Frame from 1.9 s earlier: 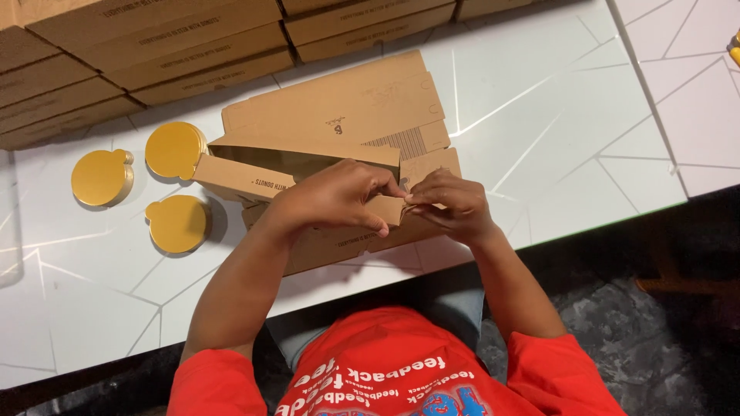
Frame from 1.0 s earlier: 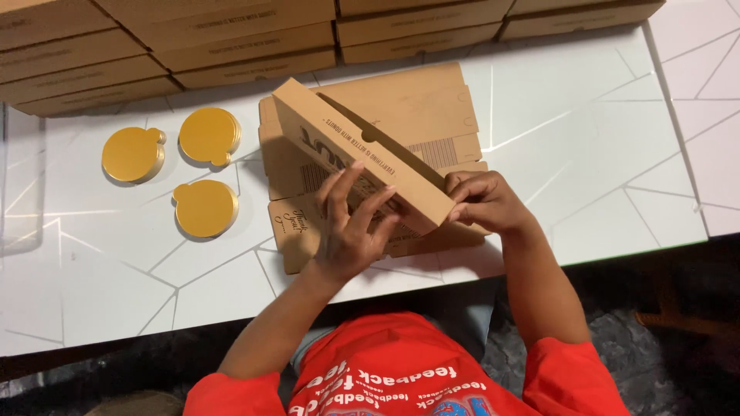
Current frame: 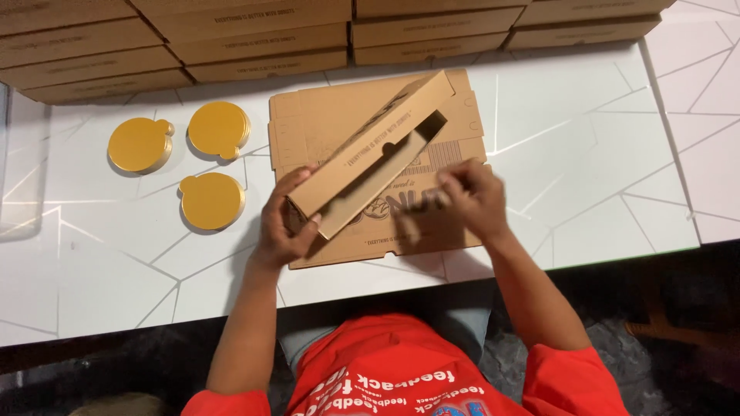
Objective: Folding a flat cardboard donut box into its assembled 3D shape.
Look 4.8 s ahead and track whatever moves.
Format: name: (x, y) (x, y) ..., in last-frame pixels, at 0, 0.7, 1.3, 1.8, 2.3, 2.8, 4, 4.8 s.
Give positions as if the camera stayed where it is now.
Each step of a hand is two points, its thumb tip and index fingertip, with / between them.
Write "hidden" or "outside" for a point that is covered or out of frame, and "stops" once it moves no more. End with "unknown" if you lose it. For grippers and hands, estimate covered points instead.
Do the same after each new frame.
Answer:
left hand: (321, 218)/(309, 175) (282, 152)/(250, 111) (269, 148)/(263, 117) (273, 150)/(260, 119) (273, 153)/(301, 139) (276, 165)/(236, 122) (293, 175)/(276, 159) (290, 177)/(278, 140)
right hand: (433, 181)/(439, 171) (461, 119)/(460, 85) (466, 120)/(464, 102) (469, 122)/(462, 95) (472, 127)/(460, 97) (460, 128)/(456, 94) (455, 168)/(448, 119) (462, 165)/(454, 131)

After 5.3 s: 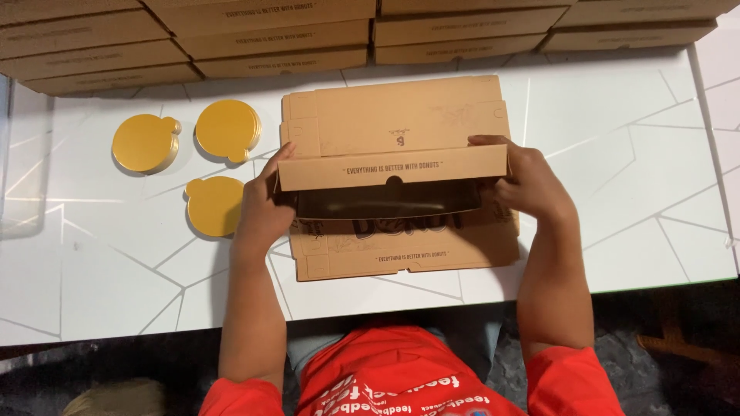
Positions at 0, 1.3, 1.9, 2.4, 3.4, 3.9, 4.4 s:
left hand: (296, 190)/(293, 145) (327, 228)/(326, 192) (368, 220)/(367, 151) (366, 220)/(365, 149) (373, 221)/(365, 158) (348, 218)/(344, 179) (348, 215)/(340, 182)
right hand: (494, 182)/(472, 142) (471, 209)/(459, 174) (393, 219)/(394, 150) (407, 220)/(409, 144) (431, 212)/(426, 143) (445, 206)/(445, 157) (456, 204)/(481, 141)

